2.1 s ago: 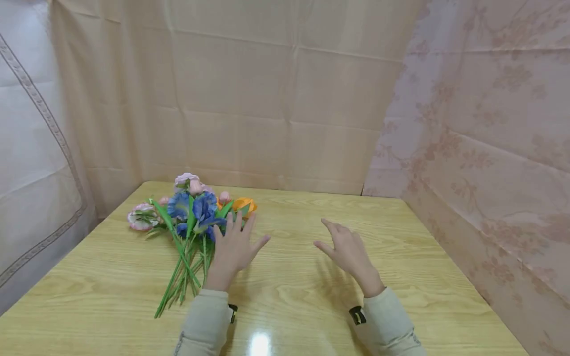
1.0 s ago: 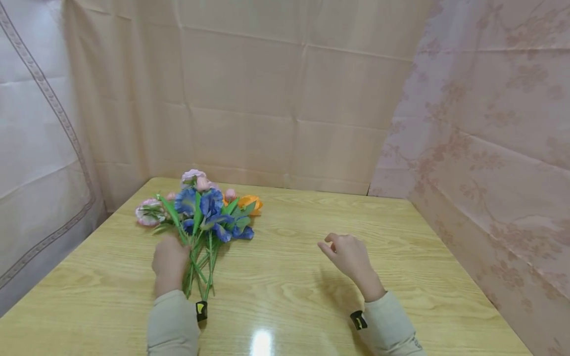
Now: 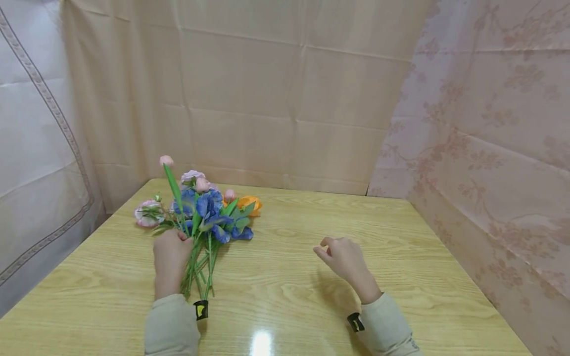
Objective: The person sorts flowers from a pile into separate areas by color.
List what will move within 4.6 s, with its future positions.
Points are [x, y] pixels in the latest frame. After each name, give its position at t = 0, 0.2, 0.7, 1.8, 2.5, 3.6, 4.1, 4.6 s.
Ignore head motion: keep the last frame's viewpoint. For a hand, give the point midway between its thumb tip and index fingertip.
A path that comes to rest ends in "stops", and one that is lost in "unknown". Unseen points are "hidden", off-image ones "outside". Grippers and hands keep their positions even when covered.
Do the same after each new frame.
pink tulip: [179, 201] [196, 199] [250, 196] [287, 203] [360, 208] hidden [389, 232] [387, 232]
left hand: [190, 242] [206, 235] [251, 239] [287, 246] [278, 251] [274, 254] stops
right hand: [319, 249] [315, 250] [282, 261] [293, 259] [372, 253] unknown

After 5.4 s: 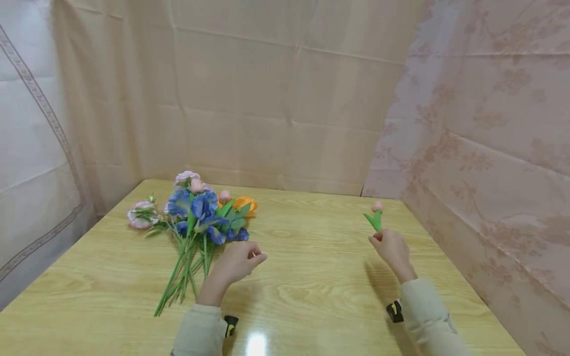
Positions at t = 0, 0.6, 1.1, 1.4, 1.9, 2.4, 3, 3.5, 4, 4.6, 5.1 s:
blue iris: [205, 215] [205, 215] [205, 215] [205, 215] [204, 214] [198, 214] [204, 203] [231, 200] [268, 203] [284, 207] [287, 208]
left hand: [266, 259] [240, 251] [193, 250] [181, 255] [181, 255] [183, 249] [207, 231] [234, 230] [267, 237] [281, 244] [286, 243]
right hand: [373, 240] [353, 242] [349, 246] [348, 246] [347, 247] [346, 249] [341, 252] [328, 256] [300, 266] [279, 270] [286, 265]

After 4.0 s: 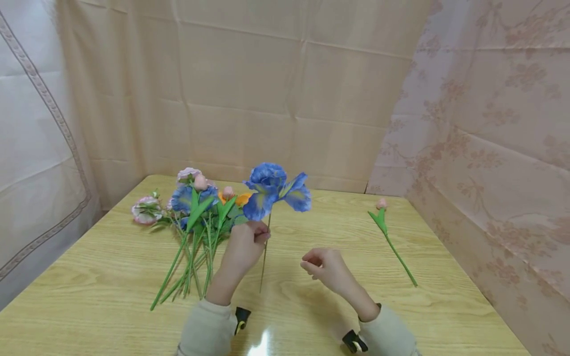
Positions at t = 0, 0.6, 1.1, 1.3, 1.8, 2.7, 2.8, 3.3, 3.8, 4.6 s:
blue iris: [271, 200] [287, 204] [290, 205] [299, 198] [326, 188] [340, 207] [340, 207] [342, 210] [341, 216] [341, 215]
left hand: [270, 234] [284, 241] [289, 240] [287, 239] [280, 239] [278, 242] [278, 243] [279, 244] [279, 247] [280, 250]
right hand: [303, 263] [282, 267] [288, 262] [298, 255] [328, 240] [343, 246] [344, 246] [348, 248] [351, 251] [351, 251]

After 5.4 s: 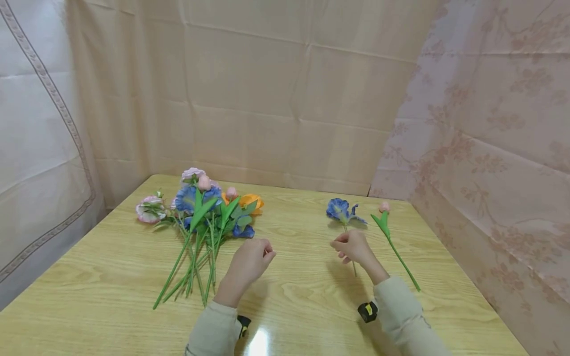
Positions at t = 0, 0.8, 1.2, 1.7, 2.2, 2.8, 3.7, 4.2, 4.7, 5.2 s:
pink tulip: [223, 224] [223, 224] [223, 225] [225, 226] [231, 223] [242, 214] [281, 208] [292, 211] [299, 210] [297, 207]
left hand: [273, 256] [224, 254] [220, 254] [220, 255] [224, 256] [241, 249] [278, 249] [290, 253] [296, 251] [297, 251]
right hand: [333, 244] [327, 250] [327, 251] [325, 254] [324, 255] [320, 258] [298, 271] [288, 278] [290, 269] [293, 266]

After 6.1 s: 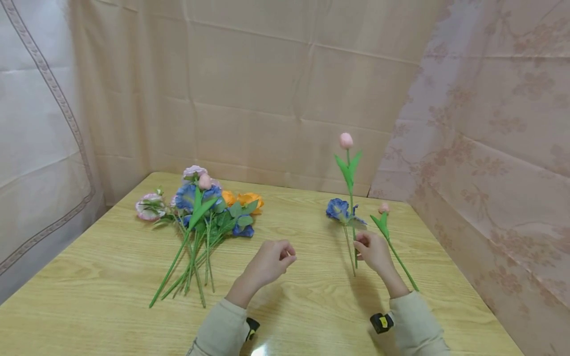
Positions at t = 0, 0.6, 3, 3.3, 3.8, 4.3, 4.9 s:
pink tulip: [351, 192] [372, 206] [382, 237] stops
left hand: [297, 259] [296, 262] [296, 269] [280, 258] [214, 241] [207, 247] [206, 247]
right hand: [354, 242] [382, 252] [398, 275] [390, 271] [381, 271] [379, 273] [375, 276]

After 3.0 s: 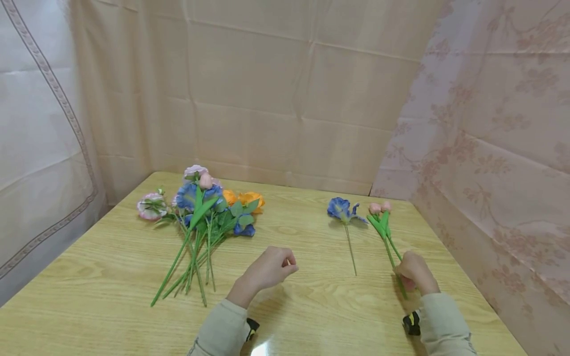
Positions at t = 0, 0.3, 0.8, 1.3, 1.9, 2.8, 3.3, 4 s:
pink ranunculus stem with bud: [195, 175] [195, 175] [195, 175] [196, 176] [197, 176] [214, 183] [218, 177] [220, 172]
left hand: [297, 268] [281, 257] [215, 241] [208, 247] [207, 246] [216, 239] [218, 235] [232, 224]
right hand: [400, 274] [392, 270] [382, 270] [380, 272] [377, 275] [375, 276] [373, 275] [365, 275]

